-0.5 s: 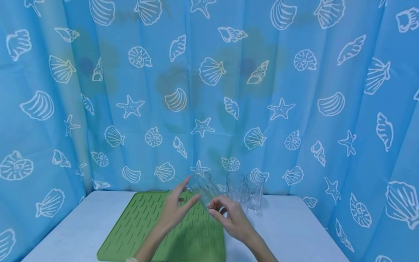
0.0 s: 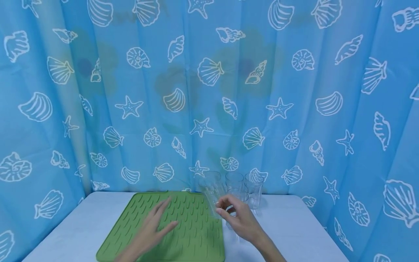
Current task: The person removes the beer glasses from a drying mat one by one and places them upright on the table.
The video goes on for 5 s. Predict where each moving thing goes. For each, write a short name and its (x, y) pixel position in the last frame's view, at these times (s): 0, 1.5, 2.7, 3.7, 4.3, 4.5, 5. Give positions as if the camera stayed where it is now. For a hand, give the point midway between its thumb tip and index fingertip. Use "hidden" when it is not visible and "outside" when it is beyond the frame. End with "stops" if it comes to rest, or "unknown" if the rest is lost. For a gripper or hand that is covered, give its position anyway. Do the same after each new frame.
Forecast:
clear glass beer mug: (215, 194) (256, 188) (261, 213) (260, 215) (260, 214) (260, 214) hidden
left hand: (179, 205) (154, 234) stops
right hand: (219, 204) (261, 198) (270, 216) (269, 222) stops

